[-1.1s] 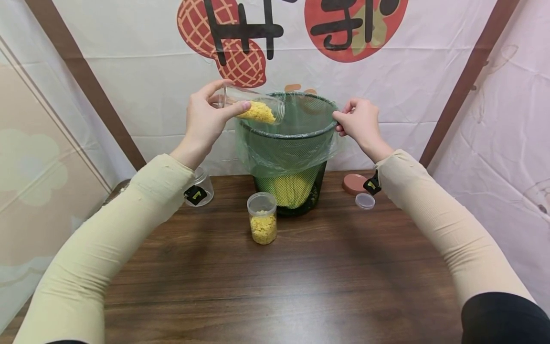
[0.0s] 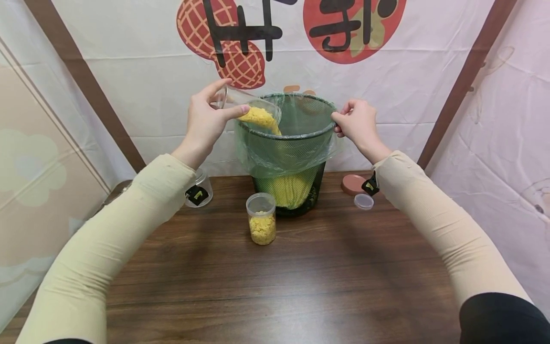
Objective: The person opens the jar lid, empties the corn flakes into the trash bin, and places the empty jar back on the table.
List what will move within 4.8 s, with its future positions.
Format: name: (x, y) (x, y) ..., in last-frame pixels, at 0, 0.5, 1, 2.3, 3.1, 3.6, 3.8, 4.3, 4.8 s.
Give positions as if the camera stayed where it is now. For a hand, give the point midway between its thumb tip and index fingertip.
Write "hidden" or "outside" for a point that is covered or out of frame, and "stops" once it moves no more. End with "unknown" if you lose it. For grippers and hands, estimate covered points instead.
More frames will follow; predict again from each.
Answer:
tall narrow clear jar: (251, 108) (251, 108) (251, 105) (252, 101) (250, 102) (251, 102) (253, 97) (256, 90) (261, 76)
left hand: (229, 91) (228, 90) (227, 87) (224, 88) (228, 89) (233, 86) (232, 81) (235, 73) (239, 61)

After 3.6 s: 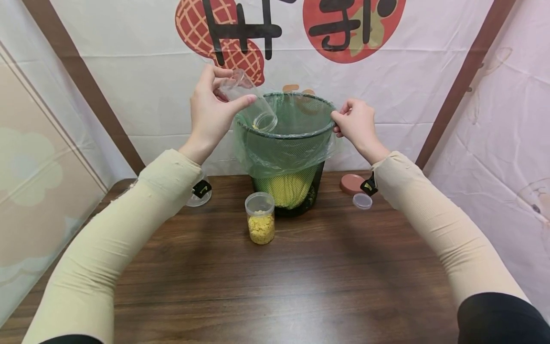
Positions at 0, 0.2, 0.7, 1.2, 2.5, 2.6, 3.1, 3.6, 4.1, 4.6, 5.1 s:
tall narrow clear jar: (251, 101) (253, 96) (255, 89) (261, 75) (269, 95) stops
left hand: (233, 85) (232, 80) (235, 71) (239, 60) (261, 69) (261, 72) (261, 78) (260, 76) (255, 73) (253, 85) (245, 99)

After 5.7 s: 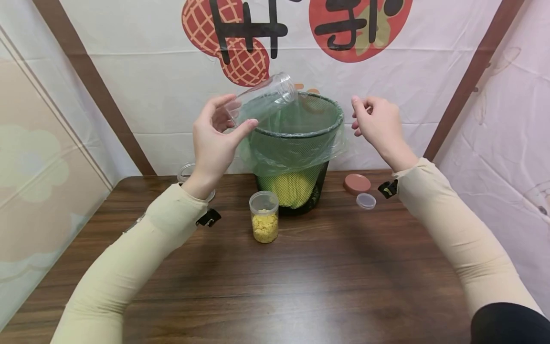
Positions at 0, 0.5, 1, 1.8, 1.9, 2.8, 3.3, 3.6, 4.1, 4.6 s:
tall narrow clear jar: (260, 101) (229, 106) (208, 123) (193, 142) (192, 144) (182, 170) (183, 183) (186, 189) (193, 201) (188, 199)
left hand: (235, 108) (216, 122) (206, 136) (194, 153) (192, 154) (179, 179) (179, 190) (180, 196) (185, 210) (183, 211)
right hand: (342, 107) (337, 123) (336, 134) (342, 148) (343, 150) (345, 165) (346, 171) (347, 174) (348, 179) (349, 180)

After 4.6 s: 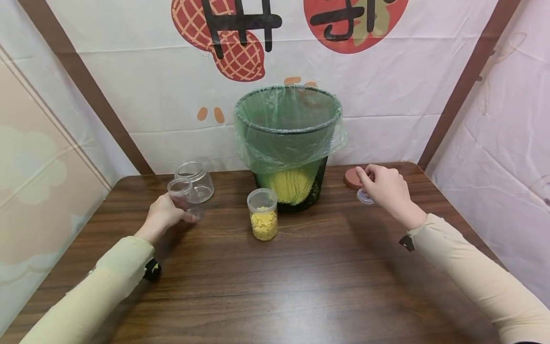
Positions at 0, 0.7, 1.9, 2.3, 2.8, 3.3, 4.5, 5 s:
wide clear jar of corn flakes: (263, 216) (263, 216) (263, 216) (263, 216) (263, 216) (263, 216) (269, 214) (274, 209)
clear plastic screw lid: (262, 198) (262, 198) (262, 198) (262, 198) (262, 198) (262, 198) (269, 197) (279, 192)
left hand: (180, 211) (174, 207) (172, 198) (181, 200) (191, 198) (195, 199) (199, 201) (204, 203)
right hand: (349, 176) (350, 176) (324, 182) (308, 188) (282, 196) (260, 201) (257, 204) (267, 199)

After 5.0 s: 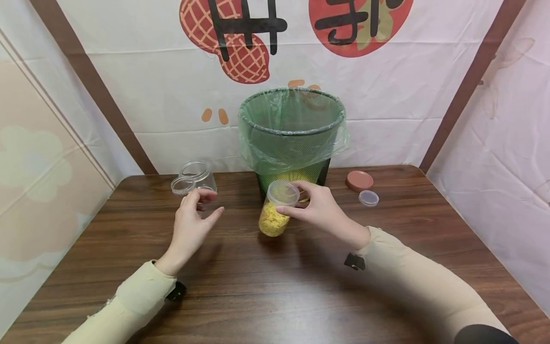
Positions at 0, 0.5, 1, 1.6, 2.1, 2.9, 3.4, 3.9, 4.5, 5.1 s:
wide clear jar of corn flakes: (278, 209) (288, 202) (295, 197) (296, 193) (293, 195) (293, 197) (295, 201) (296, 201) (297, 203) (299, 208)
clear plastic screw lid: (283, 192) (297, 184) (310, 178) (315, 176) (313, 179) (312, 181) (317, 187) (317, 189) stops
left hand: (208, 202) (223, 198) (248, 201) (272, 206) (276, 205) (276, 207) (278, 210) (278, 214) (282, 220) (285, 227)
right hand: (271, 199) (284, 190) (296, 184) (300, 181) (298, 184) (300, 175) (300, 177) (306, 180) (304, 179) (302, 183)

